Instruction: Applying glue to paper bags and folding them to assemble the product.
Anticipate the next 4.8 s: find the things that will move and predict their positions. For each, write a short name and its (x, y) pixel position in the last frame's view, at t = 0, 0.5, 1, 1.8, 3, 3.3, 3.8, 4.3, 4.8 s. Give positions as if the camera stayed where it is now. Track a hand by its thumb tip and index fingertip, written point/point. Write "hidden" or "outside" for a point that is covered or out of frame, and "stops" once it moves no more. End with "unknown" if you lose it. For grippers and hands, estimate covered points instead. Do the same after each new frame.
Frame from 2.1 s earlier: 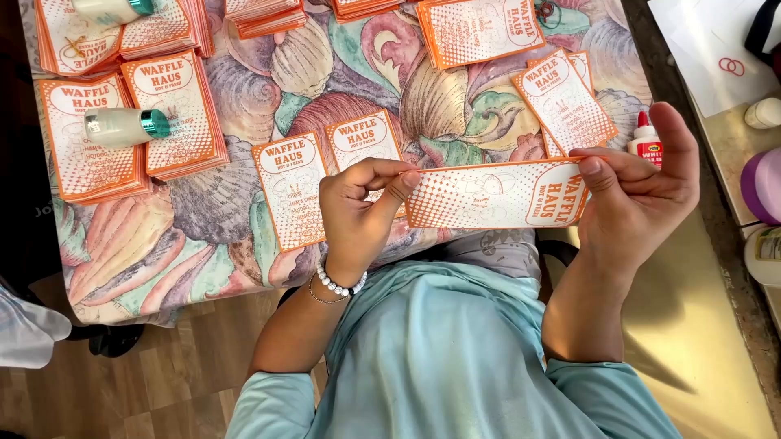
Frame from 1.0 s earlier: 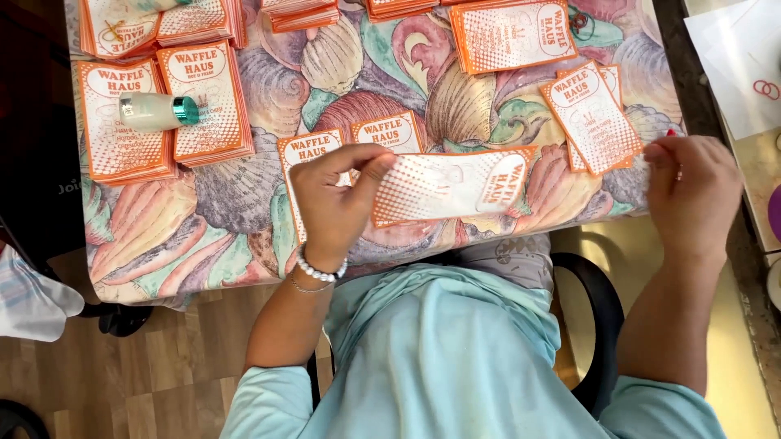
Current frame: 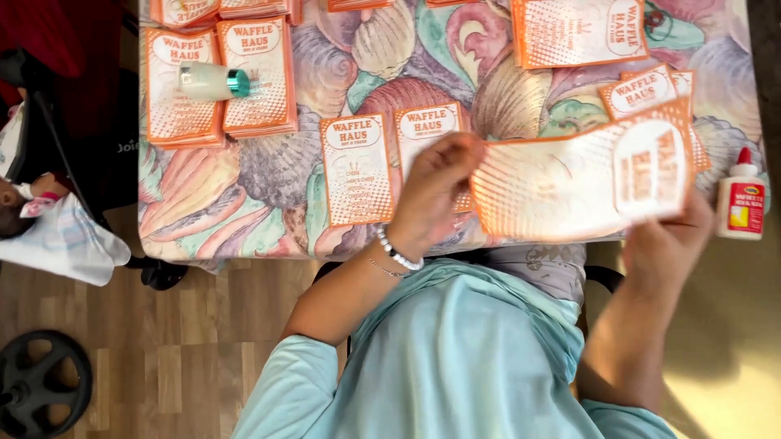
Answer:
orange and white Waffle Haus paper bag: (580, 180) (701, 236) (654, 119) stops
orange and white Waffle Haus paper bag: (427, 140) (427, 140) (449, 143) (559, 141) (550, 136) stops
white glue bottle with red cap: (742, 201) (742, 201) (742, 201) (742, 201) (742, 201) (742, 201) (745, 191) (651, 197) (540, 177)
left hand: (481, 155)/(476, 149) (564, 249)/(570, 230) (463, 210)/(457, 197) (561, 190)/(558, 186) (492, 200)/(511, 183) (477, 207)/(495, 189) (473, 217)/(487, 201) (473, 225)/(493, 201) (469, 224)/(495, 201)
right hand: (635, 206)/(643, 175) (661, 213)/(655, 196) (697, 113)/(725, 100) (564, 189)/(585, 166) (544, 184)/(561, 167) (570, 175)/(580, 158) (730, 209)/(760, 185) (676, 190)/(688, 187) (519, 188)/(553, 158)

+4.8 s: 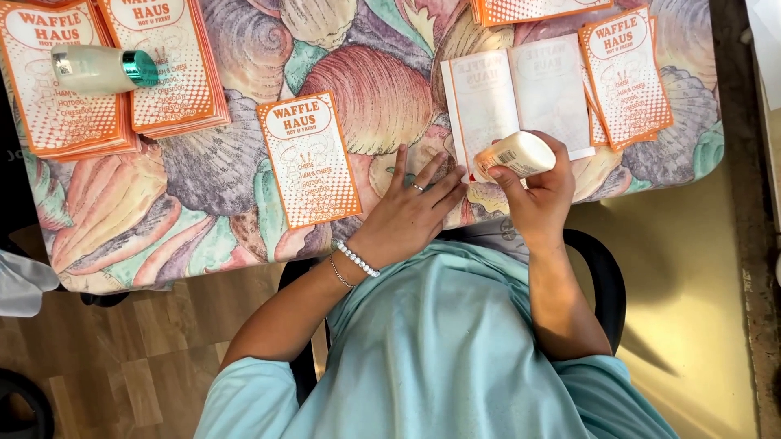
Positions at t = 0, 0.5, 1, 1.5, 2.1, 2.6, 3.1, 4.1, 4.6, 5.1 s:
white glue bottle with red cap: (514, 157) (511, 162) (529, 159) (586, 150) (646, 143) (681, 145) (520, 151) (476, 45) outside (719, 138)
left hand: (441, 211)/(467, 184) (441, 212)/(467, 183) (441, 212)/(466, 184) (447, 217)/(464, 187) (447, 216)/(464, 188) (444, 215)/(461, 189) (441, 210)/(459, 185) (444, 206)/(453, 183) (443, 205)/(453, 182) (518, 89)/(543, 40)
right hand: (492, 170)/(526, 134) (496, 168)/(527, 143) (519, 164)/(551, 144) (577, 147)/(609, 142) (641, 134)/(681, 131) (679, 138)/(726, 136) (518, 158)/(543, 135) (477, 44)/(502, 34) outside (729, 142)/(757, 152)

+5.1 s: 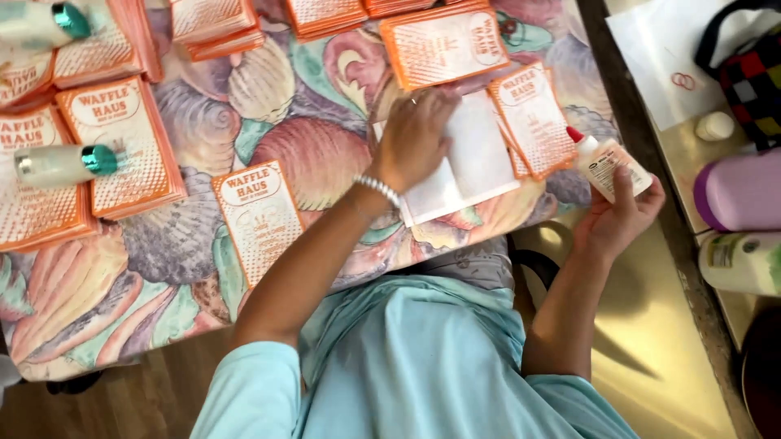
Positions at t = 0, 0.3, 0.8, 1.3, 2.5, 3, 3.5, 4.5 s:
orange and white Waffle Haus paper bag: (454, 156) (447, 160) (410, 166) (387, 209) (460, 232) (469, 236) (475, 242) (462, 229)
white glue bottle with red cap: (611, 167) (624, 176) (613, 171) (616, 182) stops
left hand: (447, 139)/(459, 100) (437, 146)/(458, 92) (393, 153)/(395, 145) (349, 182)/(341, 191) (451, 252)/(438, 223) (454, 228)/(455, 219) (484, 274)/(473, 196) (444, 224)/(428, 183)
right hand: (624, 168)/(649, 175) (627, 174)/(647, 177) (610, 172)/(639, 176) (458, 180)/(460, 127) (494, 239)/(550, 183) (526, 231)/(616, 177) (519, 235)/(613, 177) (485, 256)/(541, 178)

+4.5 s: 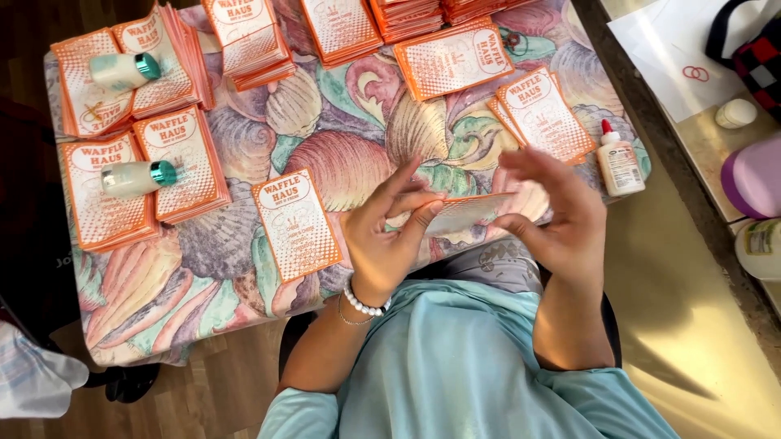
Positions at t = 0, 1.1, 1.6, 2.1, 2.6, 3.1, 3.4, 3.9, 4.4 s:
orange and white Waffle Haus paper bag: (464, 212) (439, 196) (476, 222) (480, 223) (484, 226) (482, 223) (485, 227) (469, 215) (422, 216)
left hand: (438, 198)/(418, 158) (376, 178)/(372, 176) (427, 203)/(425, 187) (428, 208)/(425, 203) (429, 209)/(428, 206) (426, 212)/(423, 206) (422, 213)/(421, 210) (422, 210)/(424, 209) (359, 207)/(366, 206)
right hand: (483, 230)/(525, 149) (482, 212)/(512, 169) (517, 216)/(557, 148) (537, 191)/(569, 155) (539, 187)/(571, 160) (541, 191)/(586, 147) (549, 190)/(598, 141) (494, 207)/(519, 167) (593, 143)/(589, 152)

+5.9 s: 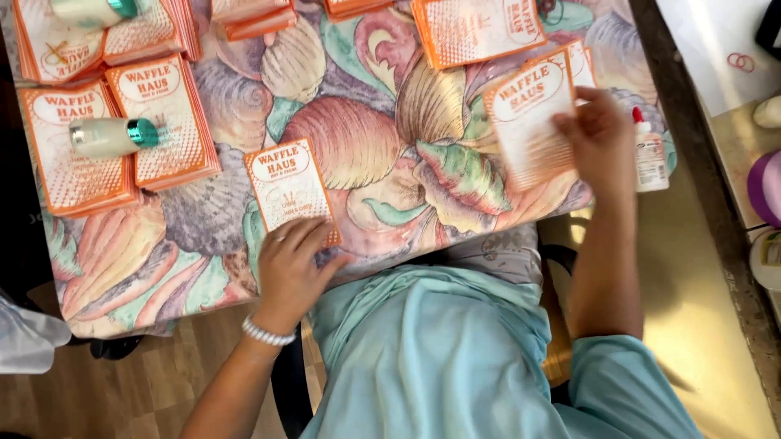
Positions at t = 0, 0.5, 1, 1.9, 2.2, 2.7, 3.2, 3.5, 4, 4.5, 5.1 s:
orange and white Waffle Haus paper bag: (535, 119) (556, 112) (565, 108) stops
orange and white Waffle Haus paper bag: (292, 198) (312, 218) (426, 174) (453, 150) (480, 143) (462, 147) stops
white glue bottle with red cap: (648, 156) (648, 156) (648, 156) (648, 156) (648, 156) (648, 156) (648, 156) (632, 151) (687, 157) outside (465, 185)
left hand: (352, 255)/(332, 224) (313, 271)/(322, 267) (425, 217)/(424, 221) (410, 198)/(380, 180) (427, 205)/(417, 161) (398, 210)/(413, 191) (403, 234)/(416, 207) (404, 239)/(416, 216) (406, 244)/(417, 219) stops
right hand: (555, 121)/(572, 94) (575, 109)/(591, 89) (478, 168)/(481, 142) (500, 166)/(546, 128) (522, 147)/(567, 106) (455, 179)/(448, 160) (520, 153)/(515, 136) (612, 163)/(652, 142) (678, 167)/(693, 165) outside (485, 181)/(486, 163)

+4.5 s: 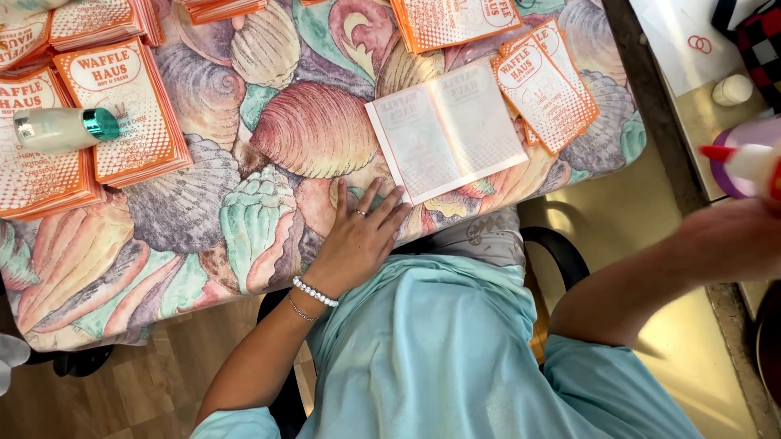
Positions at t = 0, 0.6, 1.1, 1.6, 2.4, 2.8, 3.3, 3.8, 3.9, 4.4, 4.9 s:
white glue bottle with red cap: (759, 168) (476, 163) (465, 169) (459, 171) (447, 179) (443, 180) (467, 173) (509, 157) (516, 155) (552, 145) (603, 140)
right hand: (757, 201)/(756, 204) (477, 167)/(476, 150) (463, 176)/(465, 153) (438, 187)/(454, 157) (435, 189)/(447, 167) (431, 189)/(446, 170) (456, 179)/(470, 162) (498, 159)/(517, 145) (506, 157)/(523, 143) (542, 140)/(563, 131) (600, 132)/(613, 129)

